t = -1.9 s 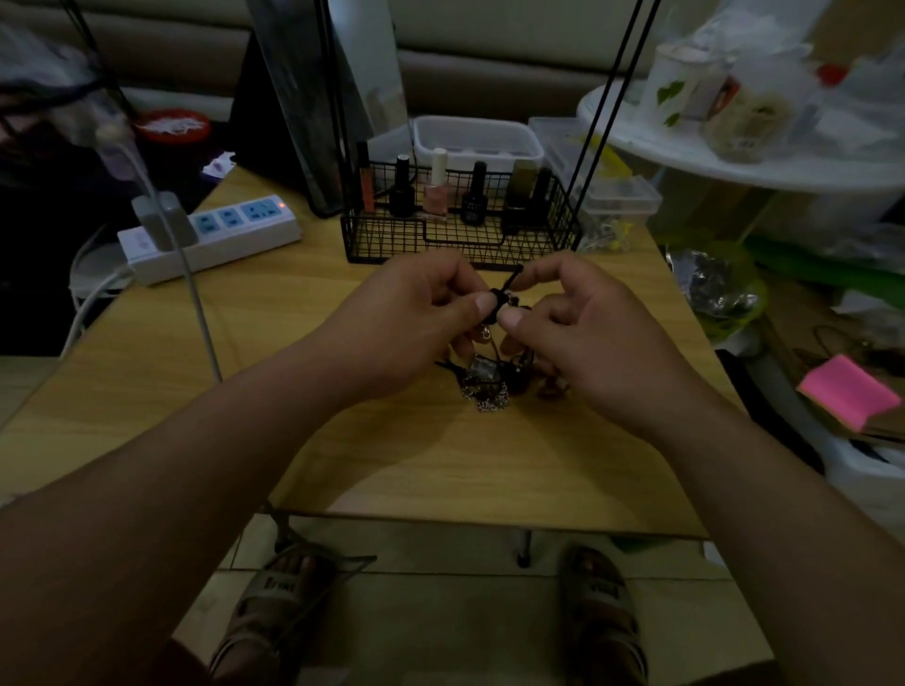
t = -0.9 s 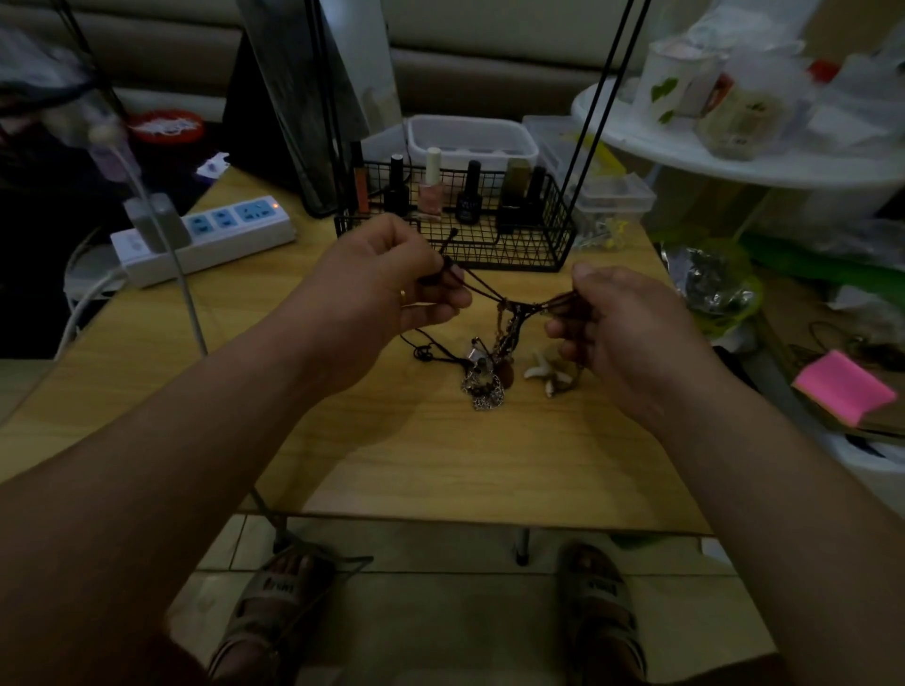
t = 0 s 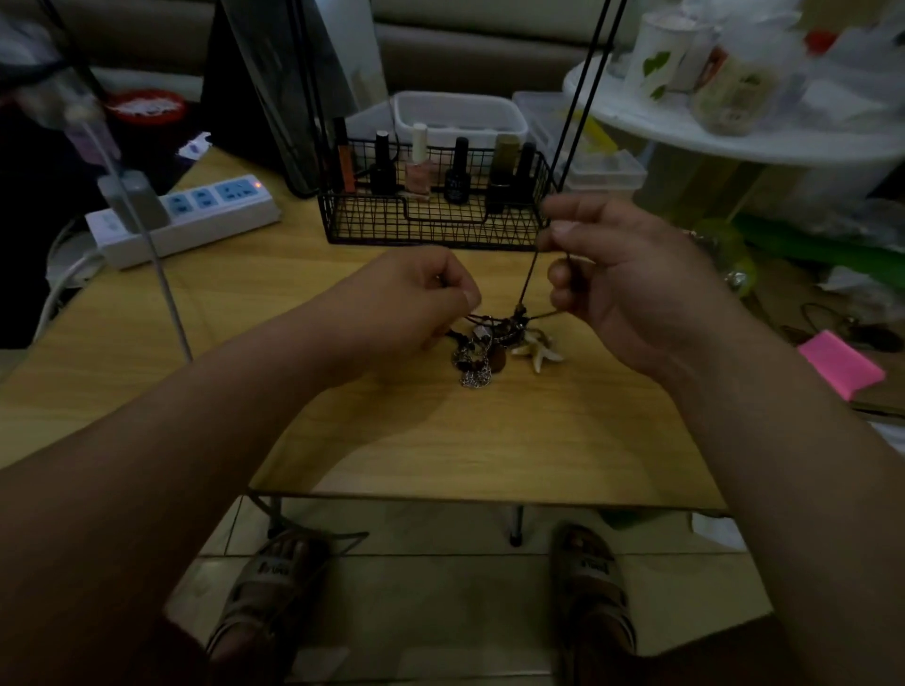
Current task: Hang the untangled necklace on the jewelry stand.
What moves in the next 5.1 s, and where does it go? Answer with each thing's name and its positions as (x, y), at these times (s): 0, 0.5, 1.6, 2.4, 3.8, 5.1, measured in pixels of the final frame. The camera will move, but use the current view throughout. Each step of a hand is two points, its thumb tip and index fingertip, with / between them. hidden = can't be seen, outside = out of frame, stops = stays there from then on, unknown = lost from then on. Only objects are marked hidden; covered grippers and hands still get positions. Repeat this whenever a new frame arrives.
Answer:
tangled bunch of necklaces: (495, 339) (529, 357) (500, 332) (529, 304) (582, 275) (535, 323)
left hand: (471, 293)/(477, 303) (486, 333)/(518, 335) (499, 300)/(491, 304) (469, 222)/(467, 235) (531, 312)/(528, 281) (443, 246)/(434, 251)
right hand: (556, 236)/(543, 215) (566, 319)/(549, 309) (528, 278)/(523, 266) (551, 238)/(538, 220) (518, 124)/(518, 157) (585, 200)/(572, 214)

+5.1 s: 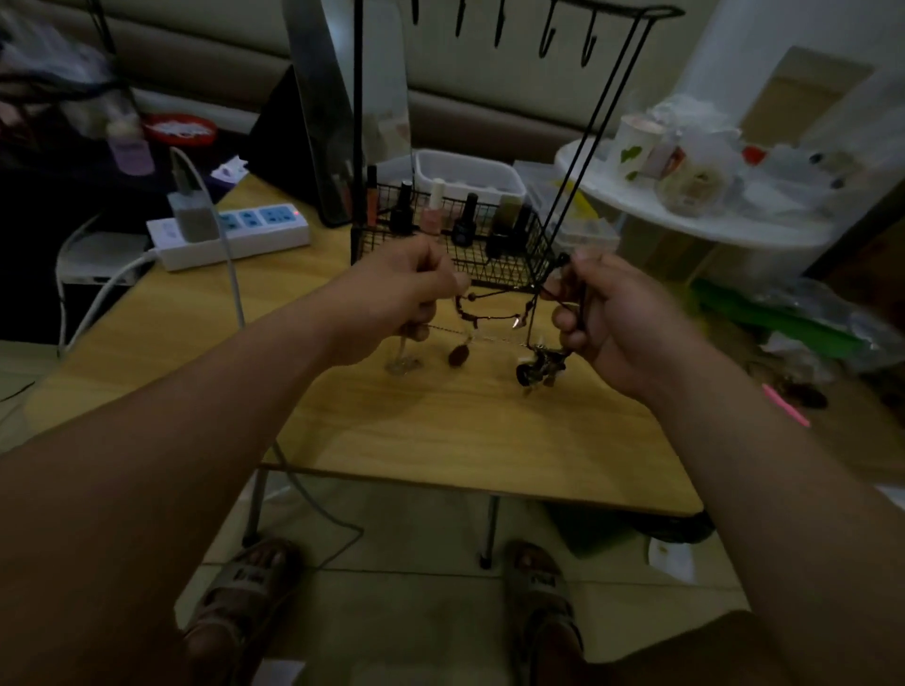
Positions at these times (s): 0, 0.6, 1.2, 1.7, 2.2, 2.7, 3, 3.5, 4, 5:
tangled bunch of necklaces: (529, 348) (514, 331) (506, 354) (506, 357) (509, 359) (512, 359) (507, 356) (496, 360) (498, 360) (504, 368)
left hand: (461, 280)/(453, 283) (473, 303)/(465, 309) (482, 302)/(488, 303) (466, 268)/(471, 278) (494, 321)/(485, 283) (473, 272)/(465, 294) (473, 274)/(465, 296) (485, 285)/(475, 309) (480, 283)/(468, 310) (470, 292)/(473, 281)
right hand: (573, 257)/(563, 266) (580, 260)/(563, 273) (493, 320)/(484, 295) (514, 286)/(507, 304) (504, 289)/(496, 293) (510, 283)/(501, 299) (530, 292)/(533, 309) (496, 310)/(496, 311) (489, 315)/(494, 309) (497, 327)/(492, 313)

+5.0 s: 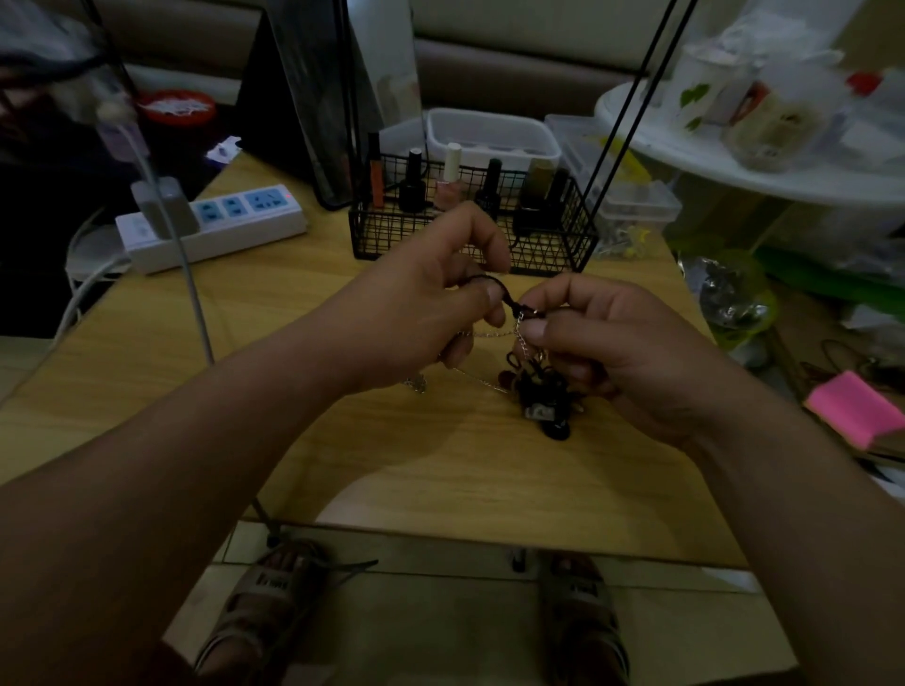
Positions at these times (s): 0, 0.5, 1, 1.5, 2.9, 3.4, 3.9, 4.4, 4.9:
tangled bunch of necklaces: (537, 388) (535, 388) (535, 391) (535, 385) (542, 383) (534, 379) (512, 395) (509, 397) (527, 389)
left hand: (492, 291)/(495, 276) (469, 289)/(493, 301) (521, 355)/(499, 317) (497, 314)/(486, 311) (498, 301)/(490, 299) (505, 302)/(498, 310) (506, 300)/(502, 301) (502, 289)/(497, 294) (495, 273)/(493, 288)
right hand: (527, 334)/(521, 316) (521, 330)/(510, 328) (518, 323)/(506, 338) (522, 313)/(508, 318) (534, 292)/(523, 311) (543, 274)/(540, 284) (536, 295)/(537, 308) (514, 330)/(519, 287) (525, 318)/(518, 326)

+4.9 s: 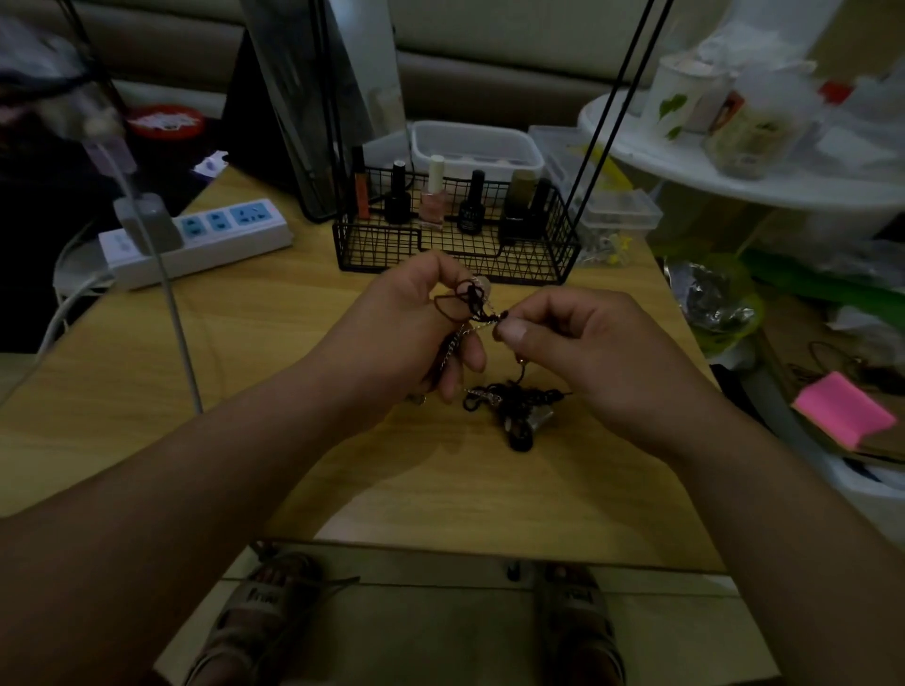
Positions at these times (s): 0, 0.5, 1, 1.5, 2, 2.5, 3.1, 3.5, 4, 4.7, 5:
tangled bunch of necklaces: (509, 399) (523, 404) (525, 402) (499, 384) (546, 412) (580, 390) (596, 387) (601, 390) (588, 388) (538, 402) (517, 394)
left hand: (475, 284)/(474, 299) (448, 265)/(452, 290) (425, 247)/(421, 265) (441, 227)/(436, 272) (435, 271)/(420, 325) (388, 296)/(414, 318) (510, 371)/(507, 336) (568, 385)/(567, 380) (530, 337)/(519, 347) (522, 327)/(521, 335) (516, 317)/(507, 328)
right hand: (505, 328)/(499, 336) (573, 303)/(562, 320) (559, 319)/(555, 337) (464, 402)/(473, 326) (536, 373)/(533, 375) (593, 353)/(571, 349) (607, 348)/(582, 340) (609, 353)/(583, 342) (592, 358)/(566, 360) (530, 382)/(539, 364) (512, 361)/(523, 356)

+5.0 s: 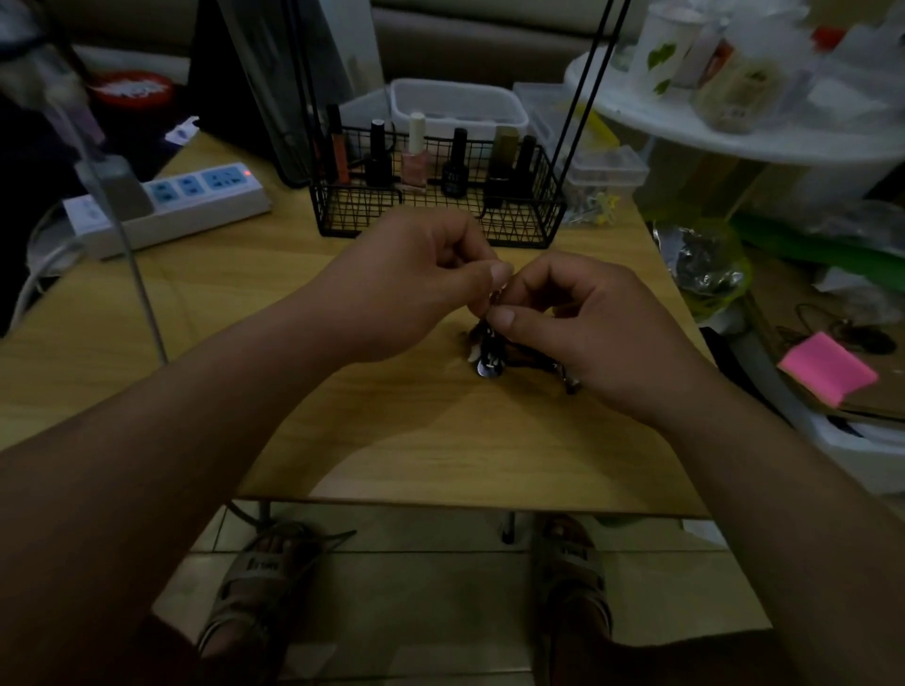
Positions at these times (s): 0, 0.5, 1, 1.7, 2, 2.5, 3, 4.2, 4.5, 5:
tangled bunch of necklaces: (502, 351) (481, 330) (508, 348) (505, 330) (501, 327) (501, 329) (487, 327) (513, 313) (530, 319) (522, 341)
left hand: (499, 272)/(490, 284) (496, 252)/(481, 274) (485, 243)/(468, 261) (483, 252)/(465, 261) (489, 286)/(481, 277) (498, 281)/(495, 285) (484, 270)/(478, 275) (468, 258)/(465, 286) (473, 254)/(465, 283) (495, 262)/(471, 315)
right hand: (496, 317)/(507, 312) (477, 284)/(489, 291) (502, 301)/(496, 284) (518, 271)/(517, 280) (526, 272)/(517, 282) (519, 269)/(506, 286) (482, 307)/(487, 289) (585, 205)/(596, 243) (564, 278)/(572, 284) (530, 301)/(524, 310)

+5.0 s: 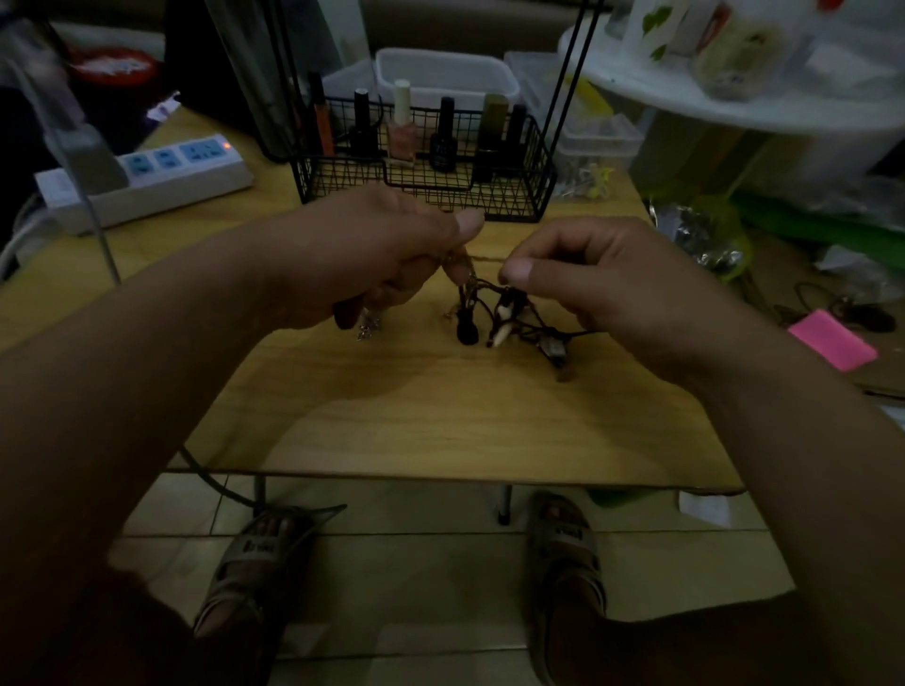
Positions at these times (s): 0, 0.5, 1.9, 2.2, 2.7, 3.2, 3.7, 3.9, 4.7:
left hand: (477, 228)/(454, 286) (444, 263)/(451, 270) (475, 275)/(466, 272) (469, 265)/(469, 267) (471, 276)/(461, 279) (467, 254)/(464, 255) (473, 271)/(466, 278) (480, 276)/(488, 288) (495, 288)/(492, 291)
right hand: (514, 269)/(509, 279) (529, 237)/(537, 255) (504, 266)/(500, 267) (494, 269)/(498, 273) (478, 270)/(484, 277) (524, 268)/(509, 269) (529, 243)/(536, 239) (526, 244)/(528, 230) (525, 253)/(524, 229)

